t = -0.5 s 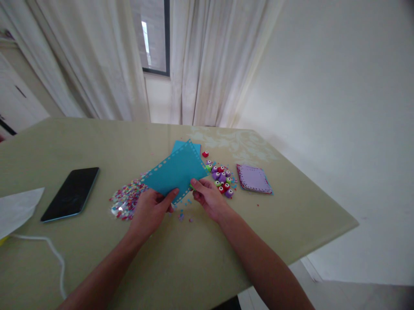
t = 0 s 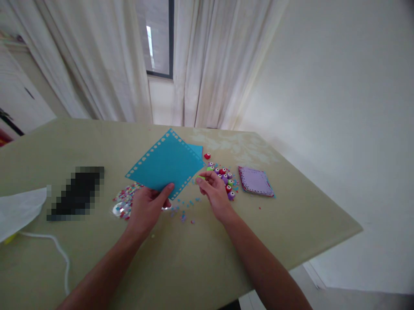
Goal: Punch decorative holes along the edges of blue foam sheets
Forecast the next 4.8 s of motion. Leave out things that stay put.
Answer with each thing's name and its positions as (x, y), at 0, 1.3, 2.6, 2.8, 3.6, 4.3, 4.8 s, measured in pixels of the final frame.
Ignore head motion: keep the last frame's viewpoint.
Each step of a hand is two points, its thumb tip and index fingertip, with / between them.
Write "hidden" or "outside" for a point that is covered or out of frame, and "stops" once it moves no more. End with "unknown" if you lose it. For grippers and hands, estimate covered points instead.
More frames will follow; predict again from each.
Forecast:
blue sheet with punched edges: (166, 164) (179, 179) (173, 170) (173, 169) (175, 174) (175, 173) (148, 159)
green craft punch: hidden (215, 185) (196, 185) (197, 184) (197, 186) (197, 187) (192, 195)
left hand: (175, 185)/(169, 204) (180, 193)/(172, 202) (176, 187)/(166, 207) (178, 189)/(170, 208) (181, 193)/(170, 216) (181, 193)/(172, 215) (162, 179)/(159, 197)
right hand: (195, 178)/(198, 177) (215, 188)/(212, 184) (187, 192)/(193, 186) (189, 189)/(194, 184) (196, 181)/(197, 187) (195, 180)/(199, 188) (189, 198)/(186, 185)

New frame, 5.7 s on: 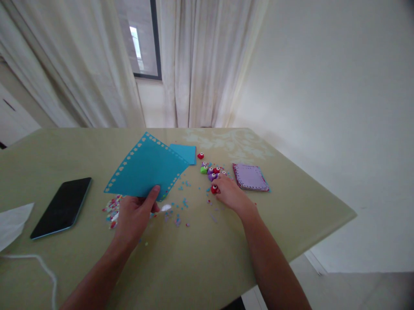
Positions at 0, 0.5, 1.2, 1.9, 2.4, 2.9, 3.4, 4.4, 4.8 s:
blue sheet with punched edges: (146, 168) (151, 170) (164, 173) (168, 179) (166, 178) (168, 178) (150, 170) (146, 169) (160, 173)
red craft punch: (215, 189) (195, 183) (197, 181) (193, 187) (192, 186) (192, 186) (193, 193) (166, 199) (166, 199)
purple craft punch: hidden hidden hidden hidden hidden hidden (213, 176) (200, 181) (196, 180)
left hand: (160, 188)/(156, 210) (165, 190)/(159, 213) (170, 194)/(162, 217) (173, 196)/(165, 215) (175, 197)/(165, 220) (177, 198)/(167, 218) (164, 189)/(158, 212) (162, 189)/(156, 212) (170, 194)/(162, 215)
right hand: (219, 191)/(213, 192) (188, 187)/(189, 184) (187, 184)/(192, 187) (185, 188)/(190, 191) (193, 178)/(194, 190) (192, 178)/(196, 189) (189, 198)/(191, 194) (198, 185)/(200, 177) (189, 184)/(193, 179)

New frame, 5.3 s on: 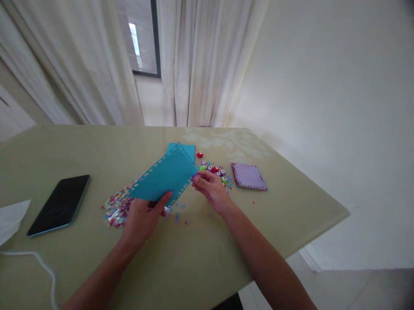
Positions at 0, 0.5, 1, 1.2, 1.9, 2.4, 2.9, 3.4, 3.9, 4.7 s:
blue sheet with punched edges: (165, 177) (166, 177) (167, 177) (167, 177) (141, 165) (129, 164) (149, 170) (152, 166) (154, 169) (162, 170)
purple craft punch: (196, 178) (197, 178) (197, 178) (197, 178) (191, 198) (172, 199) stops
red craft punch: (221, 185) (221, 185) (221, 185) (221, 185) (221, 185) (220, 184) (218, 183) (198, 182) (189, 186) (202, 178)
left hand: (170, 194)/(163, 211) (175, 196)/(164, 216) (175, 197)/(166, 211) (175, 196)/(166, 211) (158, 184)/(153, 205) (152, 182)/(149, 198) (159, 186)/(154, 207) (160, 186)/(158, 200) (166, 188)/(160, 203) (160, 184)/(157, 187)
right hand: (193, 178)/(196, 176) (195, 175)/(198, 180) (196, 174)/(198, 183) (196, 174)/(199, 183) (188, 202)/(185, 193) (200, 182)/(200, 179) (219, 187)/(218, 184) (194, 188)/(195, 174) (180, 198)/(185, 185) (192, 180)/(194, 175)

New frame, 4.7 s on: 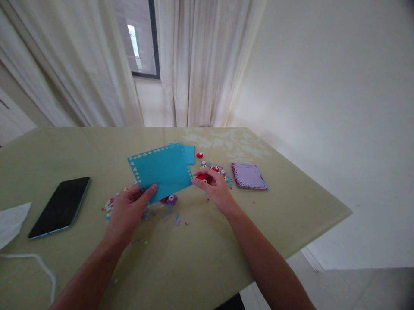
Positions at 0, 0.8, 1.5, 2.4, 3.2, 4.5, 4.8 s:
blue sheet with punched edges: (162, 171) (164, 175) (161, 174) (160, 184) (149, 182) (153, 177) (152, 167)
red craft punch: (202, 178) (185, 191) (183, 191) (182, 193) (189, 196) (171, 200) (171, 200)
purple craft punch: (213, 176) (213, 176) (213, 176) (213, 176) (213, 176) (194, 183) (182, 191)
left hand: (160, 185)/(157, 188) (169, 191)/(166, 201) (178, 193)/(176, 196) (177, 193)/(178, 196) (167, 190)/(164, 202) (153, 184)/(152, 195) (167, 188)/(166, 193)
right hand: (192, 180)/(194, 176) (177, 203)/(179, 191) (181, 192)/(184, 192) (175, 197)/(182, 200) (188, 202)/(183, 190) (191, 191)/(190, 182) (180, 196)/(179, 189)

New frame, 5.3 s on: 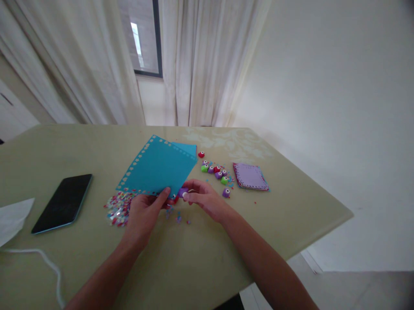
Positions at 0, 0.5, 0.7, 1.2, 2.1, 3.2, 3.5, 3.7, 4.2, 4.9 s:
blue sheet with punched edges: (157, 168) (159, 170) (160, 172) (160, 174) (152, 169) (153, 169) (154, 170) (155, 171) (163, 173) (166, 175)
purple craft punch: (219, 175) (219, 175) (219, 175) (219, 175) (219, 175) (189, 185) (185, 188) (185, 189) (185, 190) (185, 193)
left hand: (172, 188)/(171, 197) (174, 192)/(170, 203) (177, 193)/(174, 196) (179, 194)/(177, 197) (171, 188)/(167, 197) (172, 190)/(168, 196) (172, 190)/(169, 198) (172, 190)/(170, 199) (178, 194)/(174, 200) (180, 196)/(177, 199)
right hand: (183, 197)/(181, 189) (184, 194)/(182, 188) (183, 192)/(182, 190) (180, 192)/(186, 198) (188, 201)/(183, 189) (186, 191)/(186, 180) (180, 194)/(185, 188) (179, 195)/(185, 189) (182, 191)/(186, 191) (181, 192)/(185, 197)

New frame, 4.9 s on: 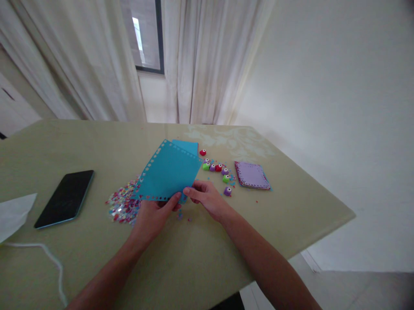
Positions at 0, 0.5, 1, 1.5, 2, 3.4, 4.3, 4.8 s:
blue sheet with punched edges: (168, 172) (166, 173) (142, 167) (128, 166) (187, 188) (164, 178) (166, 180) (166, 181)
purple craft punch: (187, 191) (187, 190) (193, 198) (177, 196) hidden hidden hidden hidden
purple craft punch: (228, 191) (228, 191) (228, 191) hidden hidden (193, 185) (191, 188) (191, 189)
left hand: (181, 193)/(178, 197) (181, 193)/(178, 200) (167, 184)/(165, 197) (158, 179)/(157, 189) (190, 204)/(190, 200) (180, 195)/(177, 200) (181, 196)/(178, 199) (183, 196)/(182, 197)
right hand: (183, 190)/(187, 195) (182, 189)/(188, 195) (190, 204)/(186, 194) (210, 179)/(215, 179) (208, 189)/(206, 184) (194, 176)/(193, 184) (186, 188)/(190, 190) (185, 187)/(189, 191)

